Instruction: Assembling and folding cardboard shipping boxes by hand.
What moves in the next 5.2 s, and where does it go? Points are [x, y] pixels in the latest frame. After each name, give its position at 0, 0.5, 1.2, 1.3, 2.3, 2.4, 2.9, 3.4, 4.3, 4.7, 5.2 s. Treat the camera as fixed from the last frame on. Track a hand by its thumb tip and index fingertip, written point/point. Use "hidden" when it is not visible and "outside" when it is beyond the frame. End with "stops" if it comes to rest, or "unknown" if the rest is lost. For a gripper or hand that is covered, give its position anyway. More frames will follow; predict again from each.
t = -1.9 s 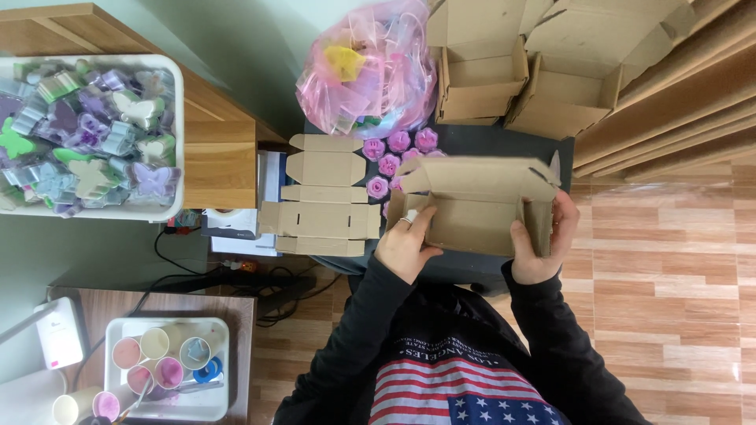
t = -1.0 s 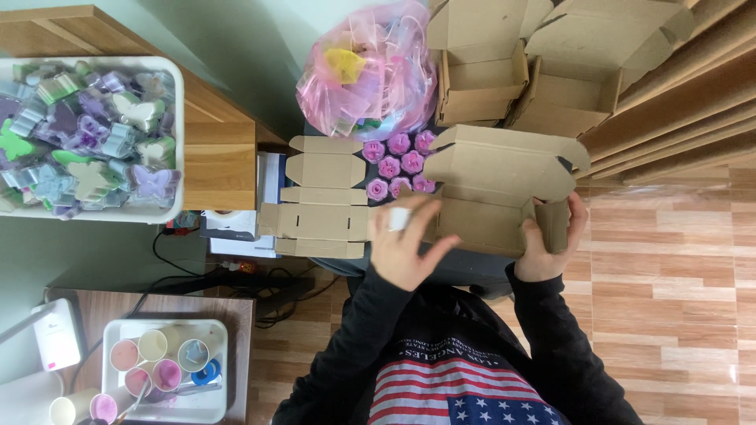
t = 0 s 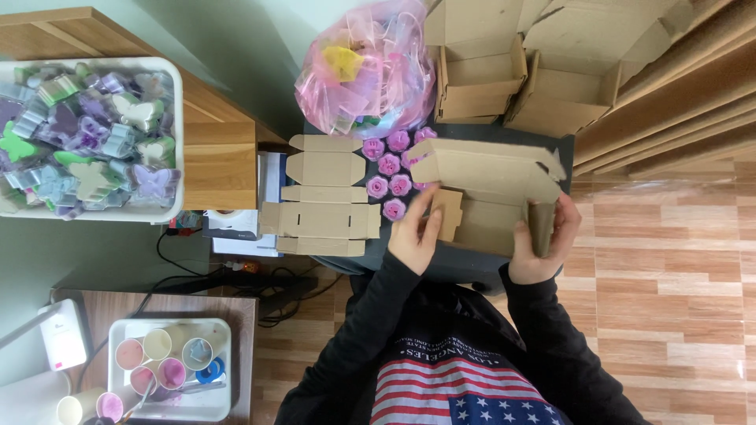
brown cardboard mailer box: [491, 199] [467, 218] [461, 223] [461, 224] [479, 199] [479, 199] [474, 196] [473, 193] [454, 184] [470, 189] [481, 199]
left hand: [437, 214]/[438, 187] [429, 212]/[422, 191] [425, 217]/[412, 198] [428, 225]/[414, 199] [459, 267]/[439, 189] [459, 261]/[439, 193] [457, 256]/[432, 187] [459, 248]/[411, 205] [458, 248]/[420, 170] [464, 251]/[441, 181] [466, 255]/[454, 190]
right hand: [526, 223]/[561, 193] [503, 230]/[529, 201] [492, 232]/[508, 204] [491, 231]/[509, 206] [518, 224]/[548, 189] [518, 224]/[548, 189] [512, 221]/[544, 184] [538, 210]/[555, 195] [504, 222]/[510, 188] [493, 206]/[509, 189] [487, 207]/[498, 192]

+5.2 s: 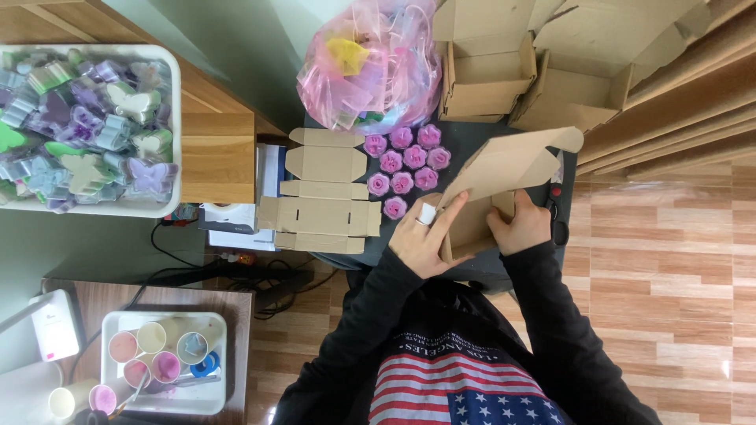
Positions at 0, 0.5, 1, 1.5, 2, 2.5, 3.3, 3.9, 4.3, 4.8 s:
brown cardboard mailer box: [487, 199] [479, 196] [486, 202] [489, 203] [470, 190] [474, 194] [498, 152] [487, 37] [484, 36] [476, 83]
left hand: [470, 256]/[461, 191] [463, 250]/[454, 188] [456, 244]/[470, 195] [468, 253]/[471, 197] [460, 256]/[423, 176] [459, 266]/[426, 178] [480, 220]/[456, 140] [469, 93]/[439, 28] [460, 89]/[445, 59] [428, 119]/[413, 94]
right hand: [492, 208]/[503, 192] [484, 220]/[490, 204] [483, 215]/[498, 215] [488, 207]/[496, 199] [497, 255]/[507, 179] [476, 260]/[508, 183] [500, 219]/[539, 150] [503, 98]/[534, 48] [506, 88]/[527, 40] [511, 118]/[530, 102]

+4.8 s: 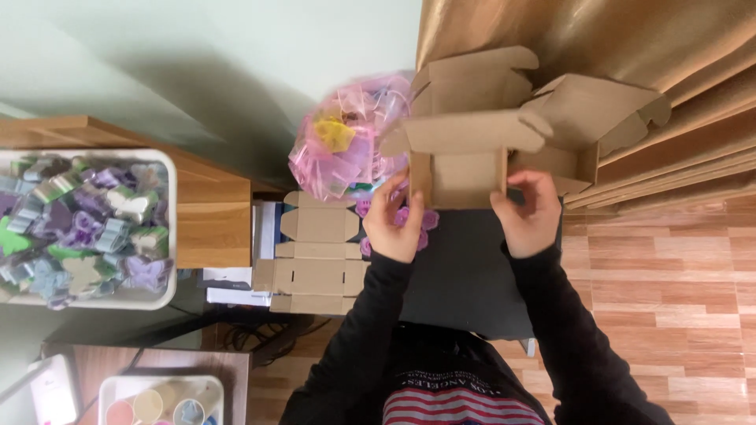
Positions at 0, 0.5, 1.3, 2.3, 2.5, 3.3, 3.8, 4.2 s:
brown cardboard mailer box: [459, 162] [457, 247] [442, 261] [463, 257] [462, 259] [469, 240] [464, 238] [472, 241]
left hand: [416, 195]/[400, 173] [426, 253]/[420, 236] [422, 259]/[406, 252] [420, 258]/[434, 246] [424, 258]/[435, 246] [446, 310]/[431, 242] [451, 305]/[423, 241] [453, 296]/[423, 228]
right hand: [495, 193]/[512, 178] [489, 280]/[506, 265] [466, 299]/[480, 289] [503, 266]/[504, 238] [501, 266]/[502, 239] [506, 282]/[501, 241] [514, 278]/[508, 241] [505, 274]/[515, 246]

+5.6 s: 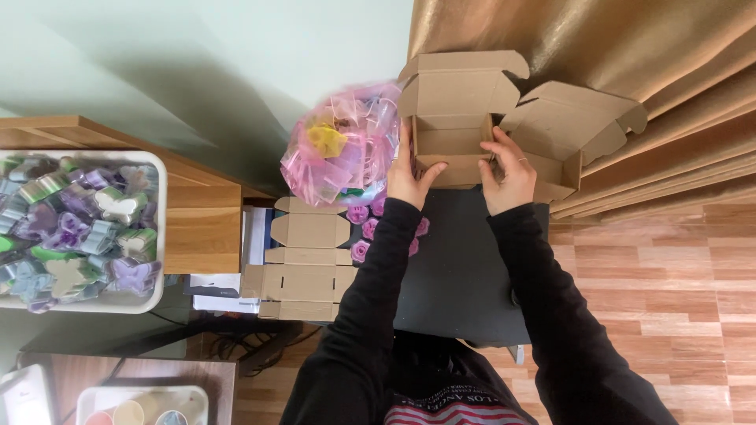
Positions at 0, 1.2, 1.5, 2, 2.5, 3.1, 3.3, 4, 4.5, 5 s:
brown cardboard mailer box: [454, 119] [470, 107] stops
brown cardboard mailer box: [308, 259] [315, 250] [317, 251] [309, 260] [321, 287] [416, 284] [443, 283] [469, 277] [473, 273] [476, 271]
left hand: [445, 166]/[399, 120] [298, 284]/[274, 264] [286, 281]/[258, 261] [265, 281]/[261, 268] [263, 349]/[272, 275] [387, 347]/[368, 282] [418, 333]/[395, 282] [439, 313]/[399, 248] [436, 307]/[397, 251] [417, 289]/[388, 241]
right hand: [481, 163]/[484, 144] [374, 283]/[380, 276] [362, 300]/[370, 284] [370, 288]/[369, 279] [423, 303]/[427, 264] [511, 299]/[507, 263] [543, 294]/[532, 261] [551, 281]/[547, 255] [538, 286]/[531, 253] [531, 290]/[535, 256]

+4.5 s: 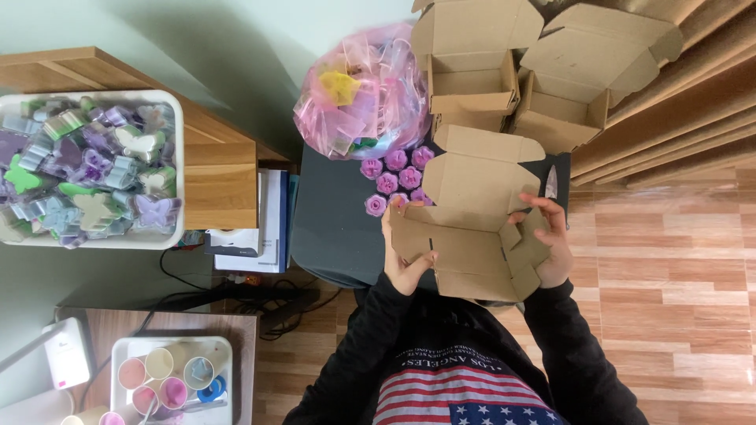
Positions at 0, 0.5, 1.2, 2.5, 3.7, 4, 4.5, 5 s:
brown cardboard mailer box: [472, 220] [475, 216] [477, 216] [473, 211] [493, 206] [487, 207] [477, 212] [477, 211]
left hand: [436, 256]/[396, 201] [417, 239]/[388, 192] [421, 217]/[414, 210] [411, 204]/[406, 202] [409, 246]/[396, 190] [439, 289]/[401, 195] [444, 275]/[412, 206] [435, 241]/[410, 206]
right hand: [539, 233]/[534, 201] [532, 236]/[536, 201] [521, 243]/[531, 205] [505, 252]/[508, 218] [555, 240]/[569, 203] [547, 237]/[559, 199] [529, 244]/[534, 202] [532, 243]/[539, 204]

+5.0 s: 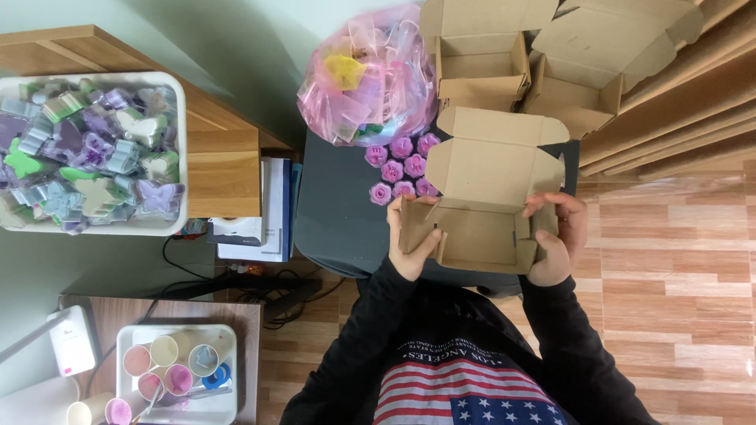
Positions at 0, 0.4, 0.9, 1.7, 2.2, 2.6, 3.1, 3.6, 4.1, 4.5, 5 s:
left hand: [440, 234]/[415, 198] [446, 267]/[415, 196] [462, 281]/[426, 203] [456, 275]/[417, 204] [459, 273]/[422, 209] [464, 275]/[429, 216] [464, 277]/[431, 217] [466, 277]/[431, 220] [464, 275]/[430, 218] [466, 275]/[431, 216] [463, 272]/[432, 206]
right hand: [540, 236]/[547, 197] [547, 229]/[552, 200] [539, 235]/[544, 201] [505, 225]/[507, 195] [489, 229]/[501, 200] [490, 222]/[501, 206] [484, 220]/[501, 192] [485, 221]/[498, 192] [489, 214]/[501, 187] [491, 223]/[497, 199] [493, 215]/[492, 190]

